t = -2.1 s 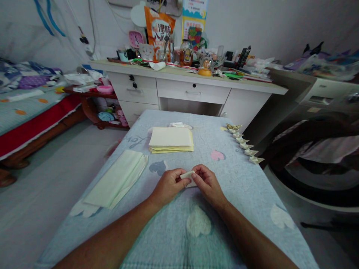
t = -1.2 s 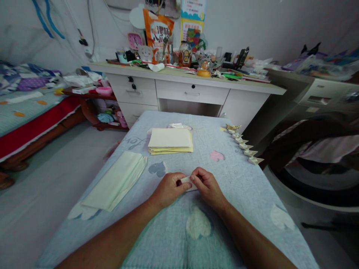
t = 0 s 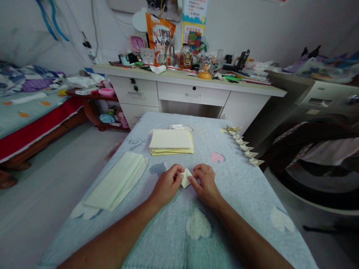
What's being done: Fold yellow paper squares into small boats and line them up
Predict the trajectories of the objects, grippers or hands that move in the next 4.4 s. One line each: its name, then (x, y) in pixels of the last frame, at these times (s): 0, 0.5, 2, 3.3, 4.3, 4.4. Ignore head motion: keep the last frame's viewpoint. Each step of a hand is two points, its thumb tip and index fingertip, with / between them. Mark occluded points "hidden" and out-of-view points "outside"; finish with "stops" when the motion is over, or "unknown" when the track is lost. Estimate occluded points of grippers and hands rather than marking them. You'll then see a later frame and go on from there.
left hand: (183, 176)/(184, 173) (183, 181)/(185, 179) (179, 179)/(180, 183) (178, 177)/(177, 179) (180, 173)/(186, 174) (183, 175)/(188, 175)

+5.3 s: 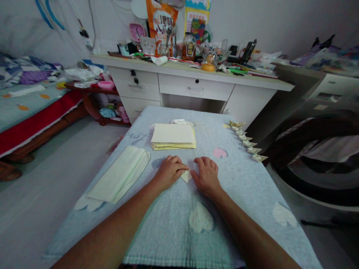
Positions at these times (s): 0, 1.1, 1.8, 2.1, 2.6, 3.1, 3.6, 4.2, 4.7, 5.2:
folded pale yellow paper: (186, 176) (184, 174) (185, 173) (186, 172) (186, 174) (187, 174) (186, 173) (194, 171) (192, 172) (187, 178)
left hand: (185, 171)/(189, 170) (179, 168)/(180, 169) (181, 171)/(179, 173) (181, 171)/(179, 171) (182, 172)/(181, 169) (182, 172)/(183, 168) (187, 174)/(188, 170) (190, 173)/(185, 172) (187, 173)/(188, 174) (183, 178)/(185, 179)
right hand: (192, 170)/(194, 161) (193, 179)/(184, 174) (190, 182)/(183, 175) (188, 183)/(182, 175) (193, 183)/(188, 176) (192, 175)/(192, 169) (191, 176)/(190, 172) (192, 173)/(193, 175) (198, 176)/(193, 172) (196, 182)/(188, 179)

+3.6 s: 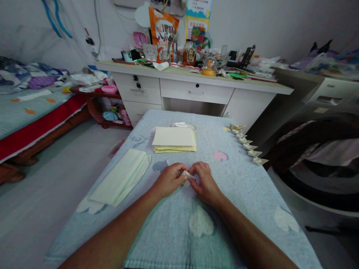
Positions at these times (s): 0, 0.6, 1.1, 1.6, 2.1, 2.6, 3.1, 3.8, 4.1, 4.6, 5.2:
folded pale yellow paper: (187, 176) (194, 174) (192, 175) (187, 181) (189, 179) stops
left hand: (187, 177)/(188, 173) (190, 176)/(186, 175) (188, 176)/(189, 177) (183, 181)/(186, 182) (186, 184)/(185, 185) (185, 183)/(186, 184) (186, 184)/(185, 186) (187, 177)/(184, 182) (185, 177)/(184, 179) (186, 177)/(183, 180) (185, 177)/(181, 176)
right hand: (191, 179)/(190, 175) (192, 176)/(194, 178) (198, 179)/(194, 175) (197, 185)/(188, 183) (195, 183)/(192, 182) (193, 182)/(191, 184) (191, 185)/(187, 184) (192, 178)/(193, 180) stops

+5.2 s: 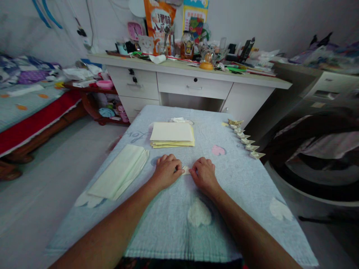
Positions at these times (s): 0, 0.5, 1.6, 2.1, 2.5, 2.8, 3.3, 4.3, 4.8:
left hand: (183, 171)/(179, 171) (182, 171)/(188, 167) (183, 171)/(190, 171) (184, 171)/(189, 170) (183, 171)/(189, 171) (184, 172)/(189, 171) (185, 172)/(189, 171) (179, 171)/(188, 170) (180, 176)/(186, 168)
right hand: (190, 170)/(193, 172) (191, 170)/(193, 172) (193, 171)/(194, 172) (193, 170)/(193, 172) (194, 168)/(195, 170) (192, 171)/(193, 166) (187, 169)/(192, 162) (184, 171)/(192, 158) (185, 171)/(192, 157)

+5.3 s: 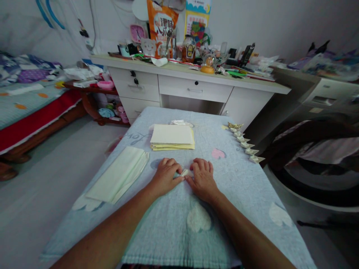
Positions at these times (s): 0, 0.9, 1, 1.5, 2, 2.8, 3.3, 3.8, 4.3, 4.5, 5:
left hand: (183, 178)/(180, 174) (187, 174)/(186, 177) (187, 173)/(186, 177) (187, 176)/(188, 175) (188, 175)/(186, 178) (186, 173)/(182, 181) (184, 171)/(180, 180) (189, 175)/(187, 177) (189, 174)/(183, 180) (189, 175)/(184, 180) (189, 178)/(191, 171)
right hand: (186, 176)/(190, 170) (190, 174)/(190, 177) (190, 175)/(190, 178) (191, 174)/(192, 178) (190, 175)/(191, 178) (189, 176)/(190, 179) (191, 175)/(190, 178) (189, 177)/(192, 181) (189, 179)/(193, 184) (189, 179)/(191, 183) (191, 177)/(192, 181)

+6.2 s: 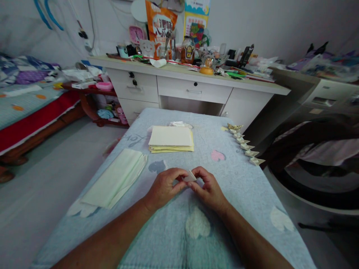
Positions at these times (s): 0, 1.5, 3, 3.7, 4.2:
left hand: (187, 183)/(189, 178) (187, 185)/(188, 180) (185, 179)/(186, 176) (189, 182)/(185, 167) (190, 183)/(188, 178)
right hand: (190, 183)/(190, 181) (191, 189)/(194, 188) (197, 186)/(189, 177) (194, 182)/(195, 170) (192, 180)/(190, 181)

